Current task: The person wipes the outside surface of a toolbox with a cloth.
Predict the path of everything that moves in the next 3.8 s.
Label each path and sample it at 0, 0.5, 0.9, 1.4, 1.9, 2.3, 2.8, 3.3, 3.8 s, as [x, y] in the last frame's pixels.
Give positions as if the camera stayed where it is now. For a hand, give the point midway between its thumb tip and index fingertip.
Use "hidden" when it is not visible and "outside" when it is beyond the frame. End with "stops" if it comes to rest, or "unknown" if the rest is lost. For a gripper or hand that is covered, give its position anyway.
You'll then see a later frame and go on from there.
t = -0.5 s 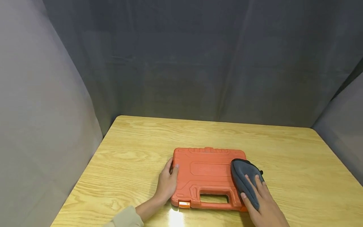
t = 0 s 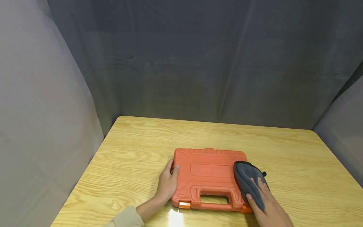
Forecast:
dark gray cleaning cloth: [250, 183] [250, 182] [252, 183] [245, 172] [194, 194] [195, 198] [207, 197] [217, 199] [236, 198]
right hand: [250, 182] [254, 180] [259, 176] [247, 167] [188, 200] [186, 213] [200, 208] [212, 212] [235, 205]

